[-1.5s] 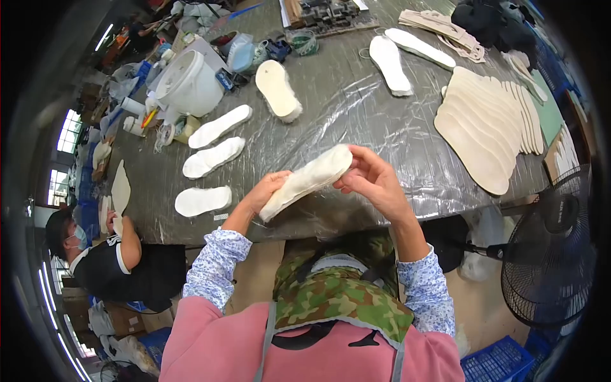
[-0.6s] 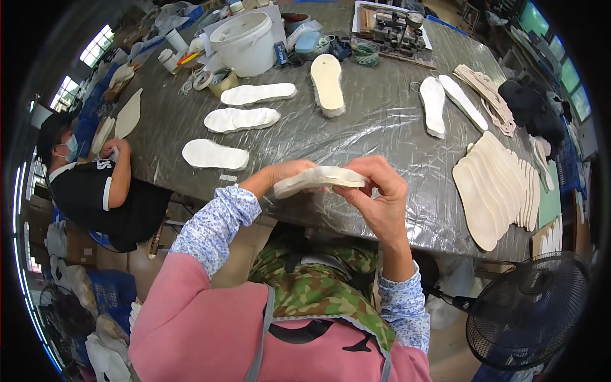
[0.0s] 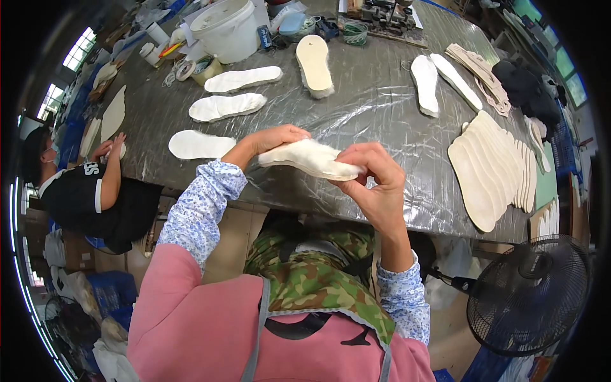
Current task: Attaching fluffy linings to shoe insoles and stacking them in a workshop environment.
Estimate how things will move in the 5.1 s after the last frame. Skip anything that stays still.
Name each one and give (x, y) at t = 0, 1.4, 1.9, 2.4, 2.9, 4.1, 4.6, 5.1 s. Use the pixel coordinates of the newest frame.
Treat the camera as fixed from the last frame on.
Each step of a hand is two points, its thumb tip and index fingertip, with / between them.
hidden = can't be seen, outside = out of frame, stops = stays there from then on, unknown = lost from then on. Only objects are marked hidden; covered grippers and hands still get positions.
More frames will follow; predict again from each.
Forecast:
fur-lined beige insole: (310, 159) (331, 123) (301, 68) (311, 58) stops
white fluffy lining: (426, 85) (426, 85) (421, 78) (381, 117) (346, 178) (340, 161) stops
beige insole marked 4: hidden hidden hidden hidden hidden (478, 169) (356, 183) (340, 168)
left hand: (305, 139)/(311, 143) (288, 112)/(291, 100) (292, 59)/(284, 50) (354, 86)/(360, 70) (295, 150)/(299, 148) (468, 187)/(479, 169) (316, 151)/(322, 144) (284, 161)/(284, 149)
right hand: (339, 176)/(339, 162) (373, 162)/(375, 156) (415, 94)/(429, 84) (391, 151)/(403, 123) (418, 192)/(430, 165) (473, 182)/(487, 177) (394, 226)/(392, 211) (402, 180)/(401, 171)

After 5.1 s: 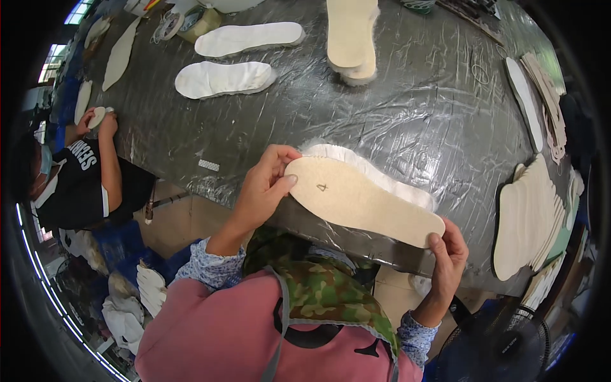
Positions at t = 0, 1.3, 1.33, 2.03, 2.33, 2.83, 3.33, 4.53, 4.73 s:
beige insole marked 4: (363, 202) (359, 192) (360, 193) (357, 189) (357, 188) (356, 189) (358, 191) (350, 180) (350, 178)
left hand: (291, 179)/(293, 158) (289, 176)/(296, 154) (290, 177)/(296, 155) (289, 171)/(294, 155) (291, 167)/(294, 152) (288, 166)/(292, 153) (278, 164)/(281, 151) (286, 166)/(292, 150) (289, 167)/(294, 142)
right hand: (432, 234)/(435, 217) (435, 229)/(437, 220) (434, 229)/(438, 220) (435, 225)/(440, 217) (432, 223)/(438, 216) (431, 223)/(436, 217) (423, 221)/(428, 215) (345, 207)/(355, 170) (344, 208)/(353, 174)

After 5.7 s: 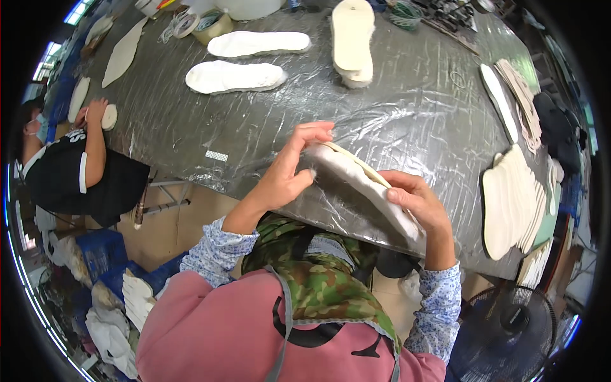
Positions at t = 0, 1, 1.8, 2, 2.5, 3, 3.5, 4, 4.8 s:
white fluffy lining: (361, 187) (329, 181) (345, 175) (327, 164) (332, 153) (314, 187) (337, 166) (366, 138) (328, 179)
beige insole marked 4: (361, 166) hidden hidden hidden hidden (318, 163) (344, 154) (379, 113) hidden
left hand: (314, 167)/(326, 134) (292, 147)/(295, 141) (324, 156)/(334, 127) (349, 181)/(362, 146) (302, 137)/(301, 105) (285, 167)/(289, 161) (313, 160)/(325, 150) (335, 148)/(334, 98) (291, 164)/(314, 144)
right hand: (384, 192)/(372, 179) (358, 208)/(364, 190) (375, 200)/(388, 173) (354, 198)/(373, 162) (334, 161)/(354, 130) (351, 167)/(338, 151) (357, 160)/(352, 139) (340, 163)/(342, 147) (377, 197)/(368, 189)

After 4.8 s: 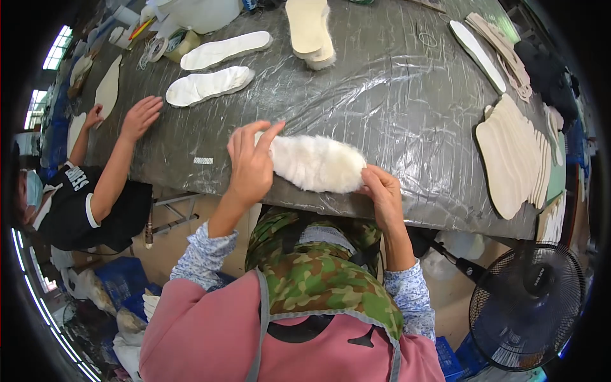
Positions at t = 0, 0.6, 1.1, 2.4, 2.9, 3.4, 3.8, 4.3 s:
white fluffy lining: (310, 162) (274, 154) (270, 156) (275, 164) (275, 164) (275, 164) (275, 164) (284, 165)
fanned stack of beige insoles: (507, 155) (507, 155) (507, 155) (509, 148) (501, 71) (168, 114) (157, 119) (157, 119)
left hand: (269, 154)/(285, 130) (311, 183)/(305, 170) (301, 176)/(301, 176) (477, 173)/(468, 166) (472, 136)/(473, 130) (157, 169)/(148, 166) (139, 173)/(132, 163) (325, 210)/(325, 187)
right hand: (364, 171)/(354, 165) (327, 170)/(322, 168) (318, 176)/(320, 177) (540, 149)/(535, 139) (536, 46)/(528, 36) (201, 61)/(194, 66) (286, 86)/(284, 74) (352, 194)/(348, 192)

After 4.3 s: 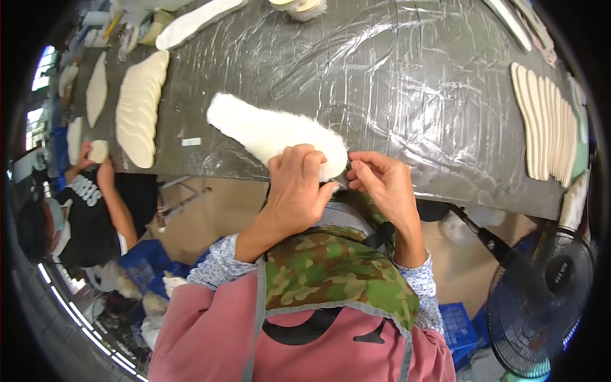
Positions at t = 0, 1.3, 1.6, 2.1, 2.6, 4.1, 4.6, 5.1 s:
white fluffy lining: (277, 136) (257, 139) (255, 135) (269, 147) (274, 141) (276, 124) (293, 144) (297, 152)
beige insole marked 4: hidden (318, 151) (315, 152) (320, 156) (332, 144) (321, 134) (327, 132) (332, 131)
left hand: (328, 185)/(324, 159) (309, 153)/(300, 147) (307, 149)/(299, 152) (290, 137)/(302, 145) (242, 121)/(262, 118) (227, 127)/(248, 104) (284, 153)/(276, 108) (294, 140)/(306, 130)
right hand: (359, 164)/(354, 160) (317, 159)/(318, 150) (312, 160)/(319, 155) (324, 152)/(336, 164) (362, 144)/(372, 155) (331, 158)/(322, 135) (336, 139)/(343, 116) (354, 158)/(351, 135)

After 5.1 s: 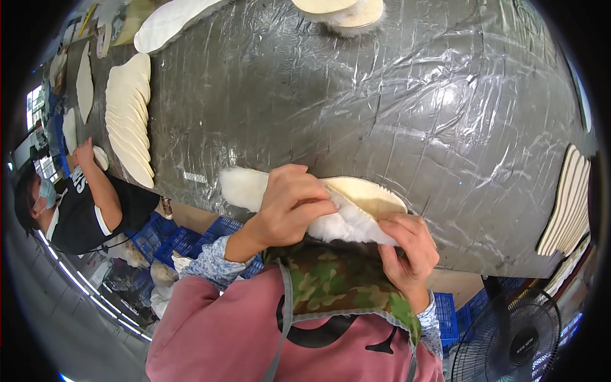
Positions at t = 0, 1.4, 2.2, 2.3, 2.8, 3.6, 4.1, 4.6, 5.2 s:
white fluffy lining: (320, 210) (335, 213) (340, 216) (342, 216) (343, 213) (309, 195) (300, 193) (304, 194) (354, 211)
left hand: (318, 204)/(334, 203) (313, 205)/(339, 203) (310, 204)/(336, 201) (312, 204)/(339, 203) (313, 207)/(336, 207) (361, 223)/(385, 220) (357, 226)/(381, 219) (359, 225)/(382, 216) (346, 234)/(362, 192)
right hand: (381, 237)/(384, 220) (380, 258)/(397, 231) (390, 241)/(405, 233) (390, 238)/(404, 231) (386, 235)/(403, 223) (388, 233)/(406, 213) (390, 229)/(401, 219) (391, 225)/(407, 221) (399, 233)/(413, 212)

